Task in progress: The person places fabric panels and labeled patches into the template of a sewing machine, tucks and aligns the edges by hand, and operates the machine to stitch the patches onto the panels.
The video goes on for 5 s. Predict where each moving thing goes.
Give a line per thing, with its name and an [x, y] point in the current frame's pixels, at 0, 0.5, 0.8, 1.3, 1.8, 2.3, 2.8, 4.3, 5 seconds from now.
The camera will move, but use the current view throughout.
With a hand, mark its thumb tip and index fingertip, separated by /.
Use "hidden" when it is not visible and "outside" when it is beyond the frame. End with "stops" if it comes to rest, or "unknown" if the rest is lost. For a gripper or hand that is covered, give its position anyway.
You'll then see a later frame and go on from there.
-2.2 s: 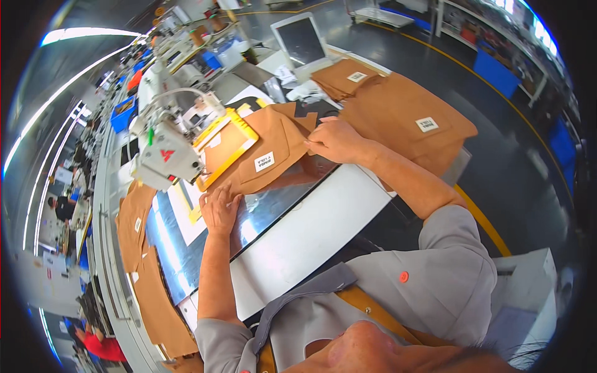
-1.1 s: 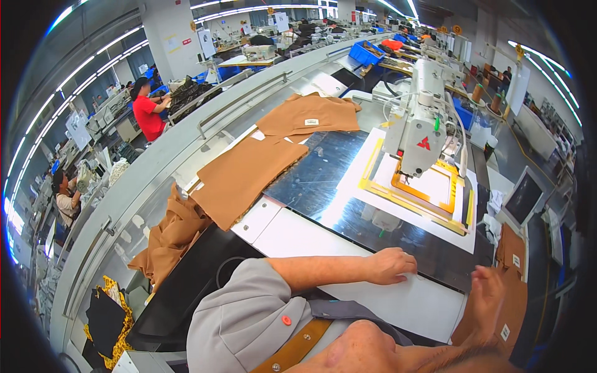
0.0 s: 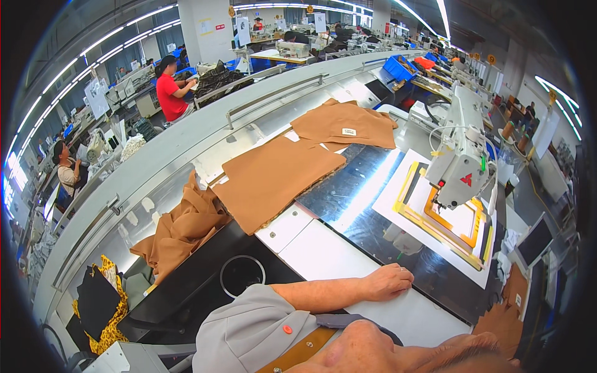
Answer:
left hand: [404, 291]/[407, 289] [402, 290]/[403, 289] [402, 291]/[403, 290] [401, 291]/[402, 290] [401, 291]/[403, 290] [401, 290]/[403, 289] [402, 290]/[402, 290] [397, 292]/[401, 288] [349, 229]/[350, 225]

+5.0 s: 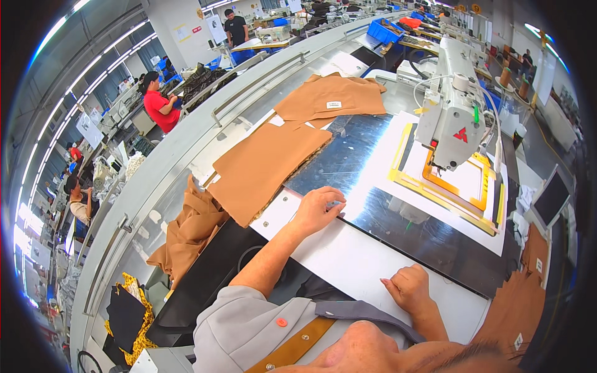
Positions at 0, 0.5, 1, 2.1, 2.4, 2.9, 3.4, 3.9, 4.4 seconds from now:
plain brown fabric panel: [265, 168] [264, 162] [267, 160] [278, 161] [312, 190] [369, 246] [375, 246] [419, 271] [428, 270]
left hand: [342, 206]/[343, 201] [287, 173]/[281, 167] [285, 172]/[282, 170] [266, 164]/[262, 164] [338, 202]/[337, 202] [373, 234]/[376, 217] [351, 221]/[341, 198] [400, 228]/[396, 223] [397, 217]/[397, 182]
right hand: [382, 283]/[397, 288] [380, 283]/[394, 288] [381, 283]/[394, 288] [381, 282]/[394, 287] [386, 281]/[396, 285] [421, 249]/[427, 235] [427, 248]/[431, 245] [467, 305]/[472, 304] [458, 248]/[476, 225]

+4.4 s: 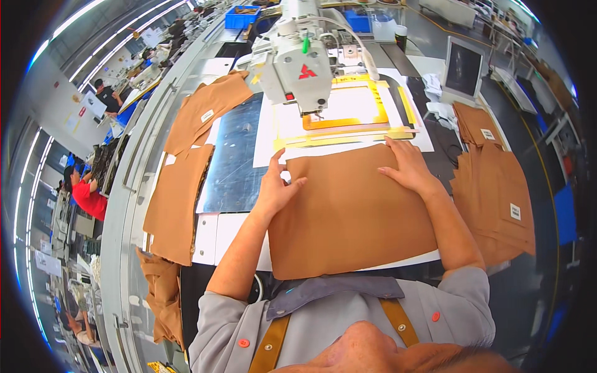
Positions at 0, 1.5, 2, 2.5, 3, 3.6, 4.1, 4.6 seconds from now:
plain brown fabric panel: [353, 211] [345, 134] [349, 126] [346, 119] [344, 118] [342, 121] [345, 115] [351, 113]
left hand: [301, 180]/[283, 150] [293, 117]/[289, 111] [302, 158]/[291, 134] [302, 150]/[283, 124] [300, 161]/[287, 132] [300, 164]/[288, 137] [293, 167]/[285, 140] [289, 164]/[284, 144]
right hand: [383, 169]/[388, 138] [379, 76]/[382, 73] [406, 118]/[414, 103] [393, 108]/[398, 94] [400, 141]/[401, 119] [401, 144]/[403, 121] [401, 152]/[402, 131] [401, 152]/[407, 132]

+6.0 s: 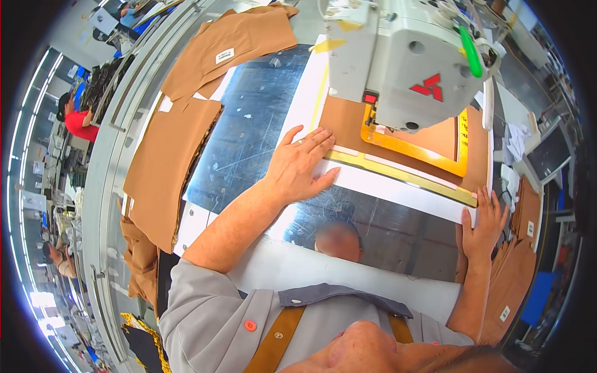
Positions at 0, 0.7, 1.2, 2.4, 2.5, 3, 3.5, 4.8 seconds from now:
plain brown fabric panel: [408, 138] [410, 140] [411, 134] [421, 132] stops
brown pocket patch with white label: [528, 216] [528, 216] [528, 216] [529, 217] [528, 217] [503, 218] [428, 228] [424, 128]
left hand: [332, 167]/[330, 138] [331, 167]/[331, 140] [332, 163]/[332, 146] [311, 154]/[315, 146] [311, 153]/[315, 145] [381, 221]/[396, 200] [368, 246]/[382, 236] [385, 158]/[388, 136]
right hand: [468, 210]/[481, 190] [469, 210]/[483, 188] [469, 210]/[479, 189] [513, 228]/[514, 231] [516, 228]/[514, 231] [472, 225]/[475, 224] [414, 196]/[427, 176] [401, 91]/[404, 90]

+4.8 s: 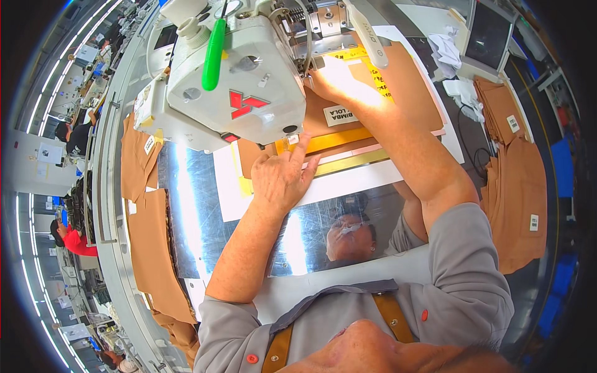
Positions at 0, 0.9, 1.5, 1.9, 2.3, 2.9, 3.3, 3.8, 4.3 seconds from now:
brown pocket patch with white label: [334, 104] [336, 109] [331, 113] [331, 106] [331, 103] [331, 99] [330, 100] [334, 106] [340, 128]
left hand: [312, 157]/[303, 136] [311, 160]/[295, 139] [313, 156]/[296, 141] [320, 157]/[299, 141] [329, 160]/[309, 136] [329, 157]/[306, 132] [328, 157]/[307, 130] [331, 171]/[311, 141] [335, 198]/[310, 162]
right hand: [300, 81]/[303, 79] [291, 86]/[287, 84] [290, 100]/[296, 94] [306, 123]/[301, 95] [306, 130]/[297, 90] [306, 129]/[299, 89] [308, 129]/[300, 88] [306, 124]/[301, 95] [312, 134]/[300, 106]

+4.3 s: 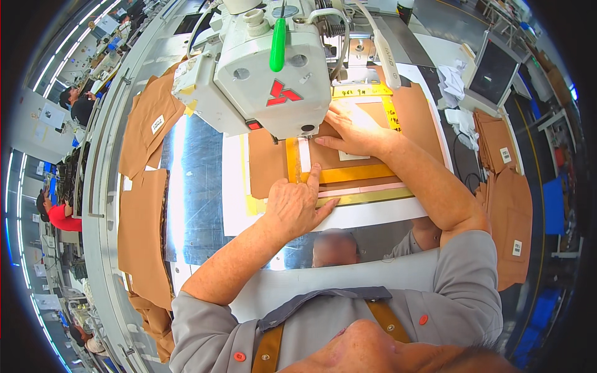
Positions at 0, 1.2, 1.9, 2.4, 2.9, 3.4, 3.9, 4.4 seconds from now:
brown pocket patch with white label: [348, 136] [354, 168] [353, 168] [351, 171] [347, 171] [333, 170] [313, 171] [292, 173]
left hand: [333, 202]/[314, 165] [333, 203]/[325, 173] [346, 206]/[341, 156] [345, 199]/[336, 158] [339, 202]/[333, 153] [322, 204]/[301, 154] [305, 198]/[285, 150] [301, 193]/[285, 143]
right hand: [319, 139]/[311, 112] [330, 172]/[320, 148] [371, 168]/[379, 143] [353, 178]/[354, 140] [347, 177]/[351, 139] [339, 176]/[344, 139] [339, 175]/[344, 139] [325, 180]/[331, 145]

